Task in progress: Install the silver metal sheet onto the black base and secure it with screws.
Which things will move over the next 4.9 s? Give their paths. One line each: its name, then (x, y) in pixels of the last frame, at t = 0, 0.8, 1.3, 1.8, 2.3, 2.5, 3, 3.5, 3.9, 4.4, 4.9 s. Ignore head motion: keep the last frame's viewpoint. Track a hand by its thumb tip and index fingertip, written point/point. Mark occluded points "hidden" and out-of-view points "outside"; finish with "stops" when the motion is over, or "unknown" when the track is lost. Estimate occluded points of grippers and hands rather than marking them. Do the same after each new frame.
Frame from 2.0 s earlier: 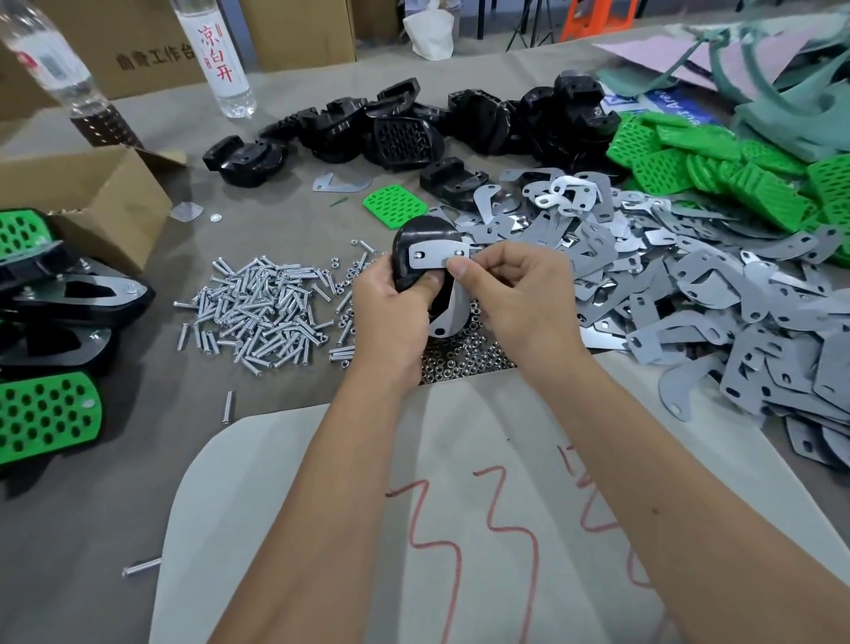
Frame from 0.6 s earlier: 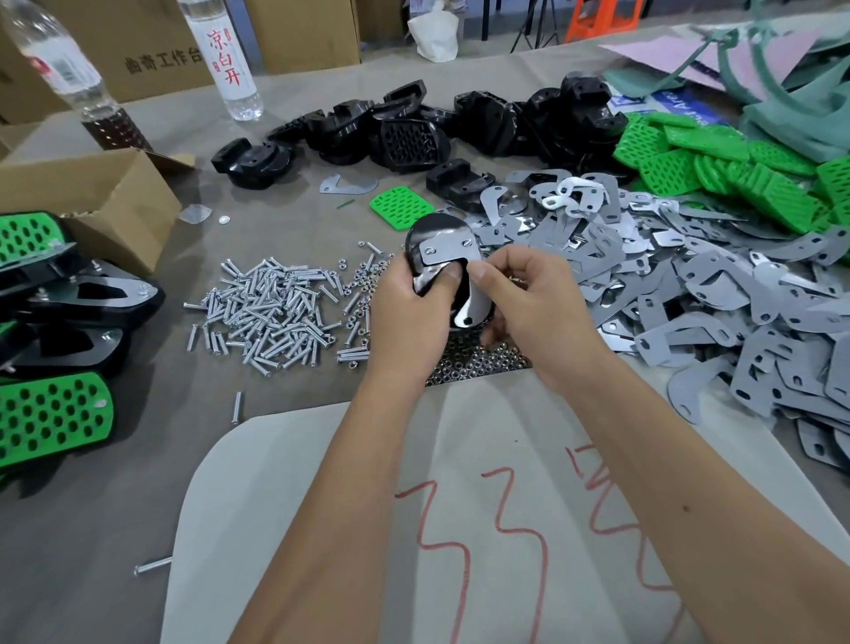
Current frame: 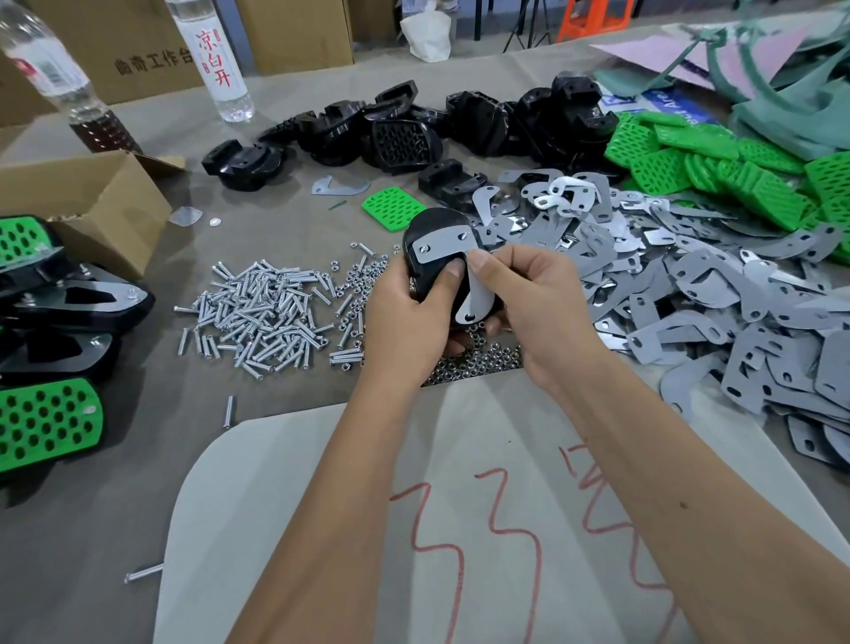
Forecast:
black plastic base: (445, 270) (448, 269) (446, 270) (443, 269) (540, 213) (643, 194) (645, 201) (480, 258) (470, 257) (464, 267) (458, 272)
curved silver metal plate: (471, 267) (472, 267) (472, 266) (465, 269) (561, 221) (667, 207) (671, 211) (502, 261) (491, 261) (486, 269) (479, 274)
curved silver metal plate: hidden hidden hidden hidden hidden (454, 236) (496, 242) (433, 261) (420, 261) (432, 291) (431, 291)
left hand: (454, 259)/(447, 262) (455, 256)/(455, 255) (439, 252)/(459, 247) (429, 247)/(444, 249) (485, 197)/(473, 233) (558, 260)/(544, 241) (492, 238)/(500, 258) (391, 279)/(402, 270) (399, 268)/(369, 273) (434, 265)/(428, 252) (431, 263)/(414, 266)
right hand: (473, 253)/(480, 286) (475, 251)/(484, 288) (468, 258)/(458, 253) (466, 264)/(451, 258) (552, 220)/(554, 212) (664, 196)/(672, 191) (668, 204)/(676, 205) (495, 252)/(495, 244) (480, 259)/(466, 234) (472, 268)/(458, 245) (463, 274)/(448, 249)

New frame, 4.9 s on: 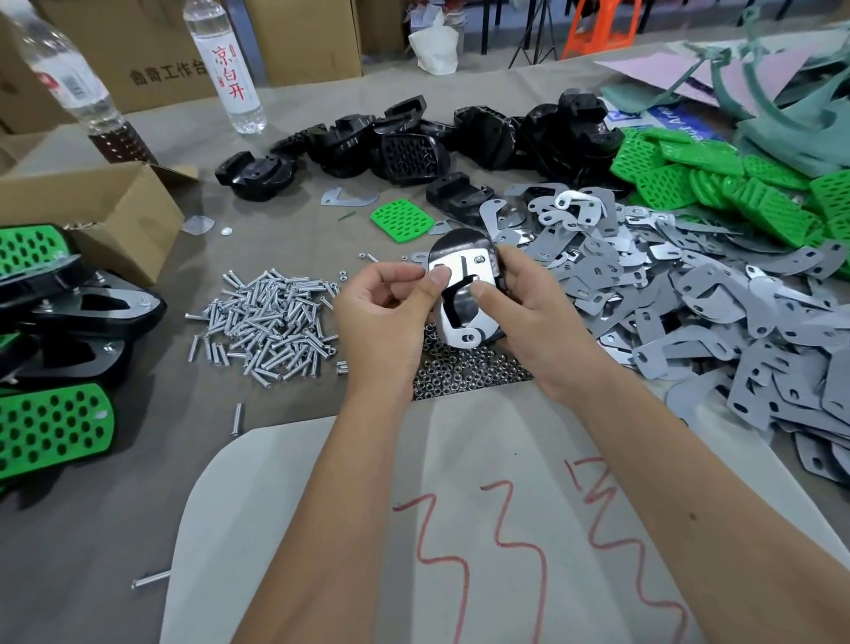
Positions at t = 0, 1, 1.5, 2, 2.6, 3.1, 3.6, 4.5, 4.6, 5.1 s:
black plastic base: (465, 284) (466, 284) (446, 286) (415, 279) (446, 302) (452, 306) (449, 306) (446, 309) (445, 309) (450, 301)
curved silver metal plate: (486, 287) (487, 287) (468, 286) (439, 278) (471, 305) (474, 313) stops
curved silver metal plate: (438, 303) (443, 298) (430, 299) (402, 296) (430, 314) stops
small steel nut: hidden hidden hidden hidden (481, 266) (471, 281) (467, 277) (465, 279) (464, 279) (470, 281)
left hand: (439, 274)/(422, 277) (449, 276)/(438, 275) (443, 285)/(422, 268) (409, 281)/(386, 265) (444, 285)/(422, 281) (451, 281)/(434, 277) (443, 283)/(433, 276) (440, 287)/(429, 279) (440, 288)/(429, 279) (442, 286)/(433, 271)
right hand: (470, 286)/(456, 261) (474, 280)/(458, 252) (466, 281)/(451, 260) (465, 344)/(475, 335) (490, 276)/(480, 260) (477, 287)/(478, 275) (469, 285)/(476, 280) (463, 287)/(473, 283) (461, 287)/(474, 285) (465, 290)/(469, 280)

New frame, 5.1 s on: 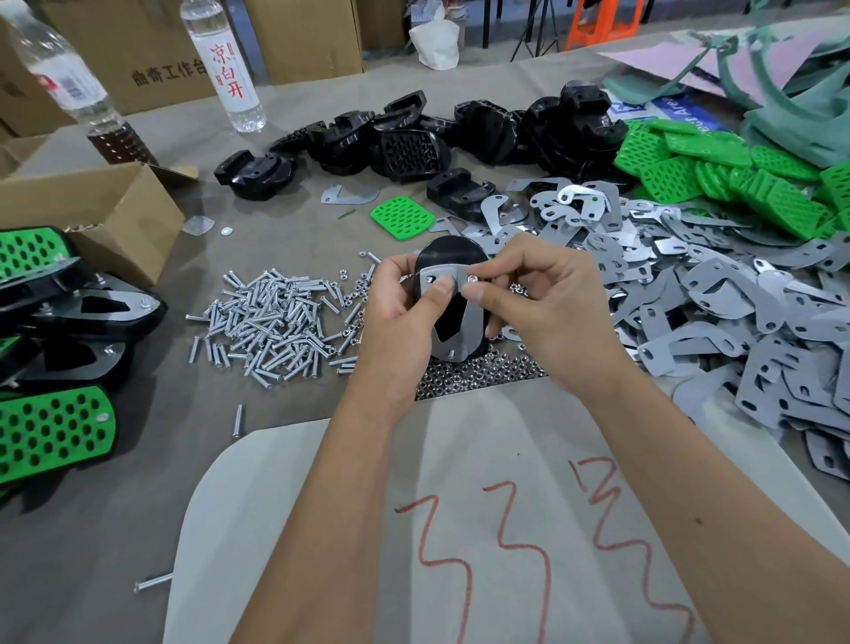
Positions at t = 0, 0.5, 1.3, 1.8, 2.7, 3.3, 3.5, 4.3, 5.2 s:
black plastic base: (452, 299) (457, 307) (448, 302) (449, 305) (451, 309) (455, 311) (455, 311) (452, 309) (458, 318)
curved silver metal plate: (473, 311) (477, 316) (469, 309) (471, 311) (472, 317) (475, 320) (475, 321) (473, 318) (477, 329)
small steel nut: (471, 279) (476, 280) (479, 265) (472, 270) (468, 281) (467, 286) (471, 287) (471, 282) (480, 296)
left hand: (443, 284)/(433, 269) (456, 284)/(445, 277) (445, 276)/(429, 272) (447, 277)/(430, 272) (453, 280)/(435, 275) (455, 283)/(439, 278) (456, 284)/(442, 276) (455, 283)/(439, 277) (456, 294)/(451, 285)
right hand: (466, 288)/(470, 278) (478, 286)/(476, 275) (489, 266)/(481, 270) (482, 275)/(474, 274) (470, 284)/(473, 279) (482, 289)/(463, 278) (479, 292)/(473, 280) (472, 285)/(475, 281) (474, 303)/(485, 295)

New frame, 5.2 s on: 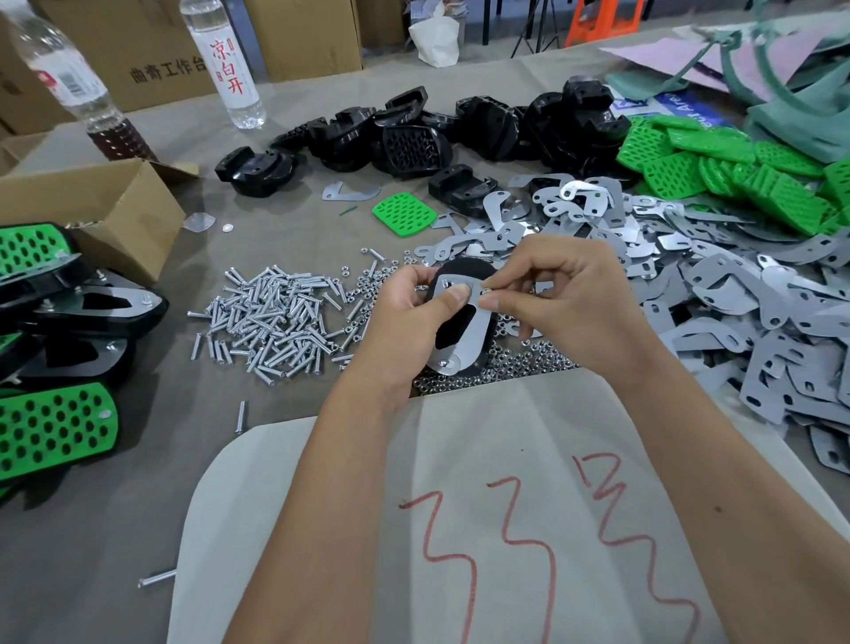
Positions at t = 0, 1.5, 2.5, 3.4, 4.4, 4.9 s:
black plastic base: (461, 315) (454, 309) (439, 295) (453, 309) (456, 311) (448, 304)
curved silver metal plate: (479, 325) (478, 315) (463, 297) (476, 316) (479, 320) (471, 311)
curved silver metal plate: (437, 321) (437, 319) (425, 307) (436, 320) (438, 322) (429, 315)
small steel nut: (483, 292) (475, 282) (452, 264) (471, 281) (474, 285) (465, 277)
left hand: (459, 290)/(453, 282) (465, 288)/(437, 281) (438, 273)/(410, 270) (461, 286)/(435, 280) (463, 287)/(442, 281) (450, 282)/(429, 276)
right hand: (477, 299)/(488, 291) (485, 282)/(476, 275) (479, 305)/(494, 304) (480, 279)/(478, 273) (475, 289)/(493, 287) (491, 266)/(494, 289)

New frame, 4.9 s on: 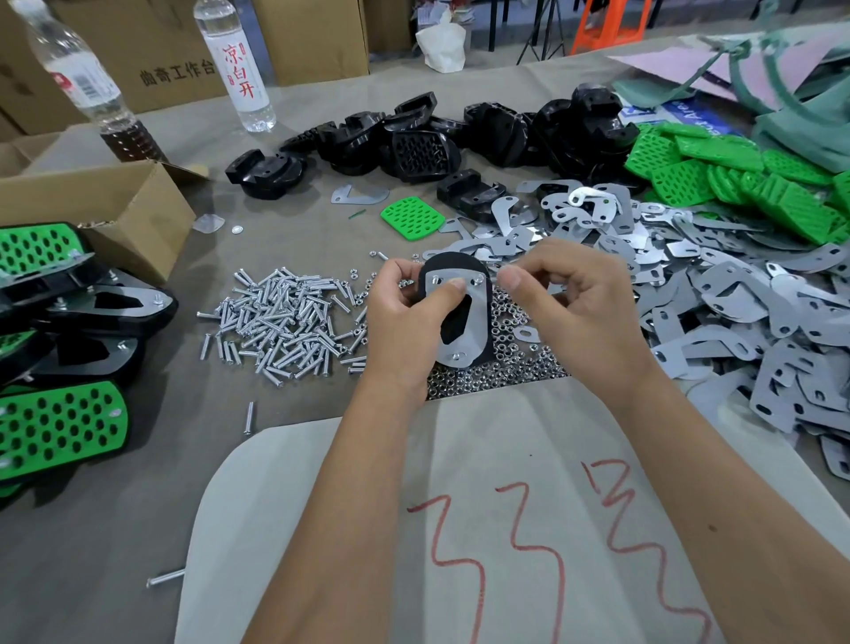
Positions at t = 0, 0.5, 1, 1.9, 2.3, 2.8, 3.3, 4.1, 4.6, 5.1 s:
black plastic base: (457, 308) (450, 305) (460, 309) (471, 314) (475, 300) (417, 289) (447, 306) (480, 329) stops
curved silver metal plate: (479, 315) (472, 310) (481, 311) (496, 320) (499, 311) (442, 289) (466, 312) (502, 338) stops
curved silver metal plate: (437, 319) (431, 316) (438, 317) (457, 330) (470, 319) (412, 305) (421, 317) (453, 327) stops
small steel nut: (474, 281) (467, 276) (473, 277) (487, 283) (487, 272) (425, 260) (467, 280) hidden hidden (513, 322)
small steel nut: hidden hidden hidden hidden hidden hidden (502, 275) (477, 291) stops
left hand: (458, 286)/(438, 280) (462, 282)/(436, 280) (460, 285)/(438, 284) (478, 291)/(448, 287) (484, 283)/(445, 291) (416, 270)/(382, 273) (423, 292)/(443, 273) (472, 296)/(472, 278) stops
right hand: (501, 270)/(503, 294) (524, 246)/(500, 216) (535, 243)/(504, 231) (499, 285)/(490, 262) (502, 271)/(496, 252) (467, 342)/(488, 329) (499, 286)/(503, 272) (482, 297)/(483, 284) (486, 293)/(483, 276) (491, 296)/(482, 283)

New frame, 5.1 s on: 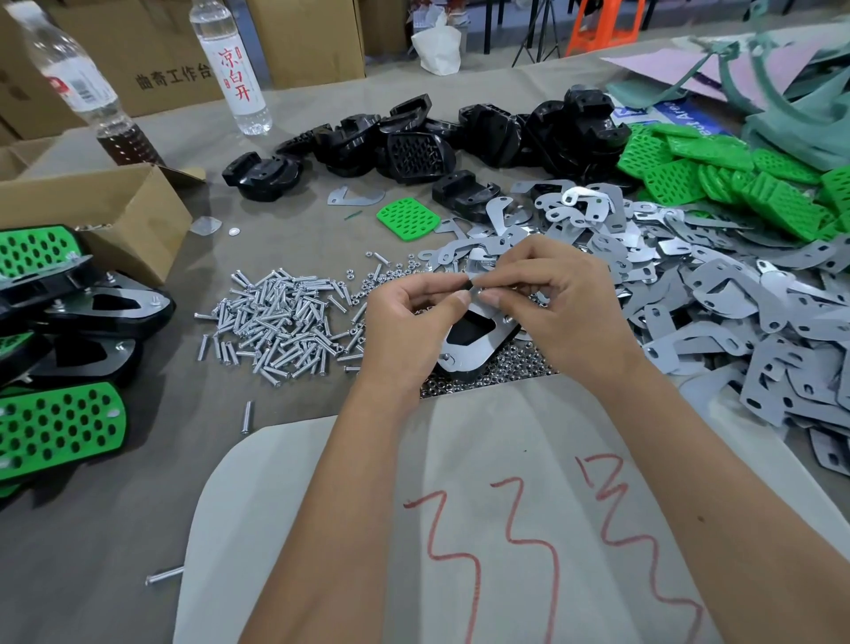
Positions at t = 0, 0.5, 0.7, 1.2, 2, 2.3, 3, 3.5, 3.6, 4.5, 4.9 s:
black plastic base: (475, 328) (476, 331) (477, 332) (470, 321) (473, 331) (474, 331) (475, 332) (478, 333) (474, 331) (490, 298) (486, 299)
curved silver metal plate: (498, 333) (500, 339) (503, 341) (493, 328) (499, 339) (499, 339) (500, 340) (503, 341) (499, 339) (511, 307) (499, 297)
curved silver metal plate: (448, 325) (447, 327) (448, 329) (441, 319) (445, 327) (446, 327) (447, 328) (448, 330) (444, 329) (469, 309) (471, 299)
small steel nut: (507, 320) (511, 327) (512, 331) (502, 313) (508, 325) (508, 327) (511, 330) (512, 331) (512, 326) (508, 275) (495, 280)
left hand: (467, 298)/(468, 278) (472, 304)/(476, 285) (474, 304)/(475, 284) (456, 298)/(463, 281) (466, 301)/(472, 285) (466, 302)/(472, 284) (469, 302)/(472, 287) (477, 302)/(475, 290) (472, 302)/(472, 287) (466, 269)/(448, 281) (449, 264)/(439, 291)
right hand: (485, 295)/(477, 281) (486, 301)/(479, 287) (478, 302)/(490, 298) (496, 281)/(493, 284) (481, 302)/(485, 288) (481, 304)/(489, 297) (479, 301)/(491, 300) (476, 299)/(498, 298) (474, 304)/(485, 298) (485, 284)/(495, 243) (477, 290)/(481, 241)

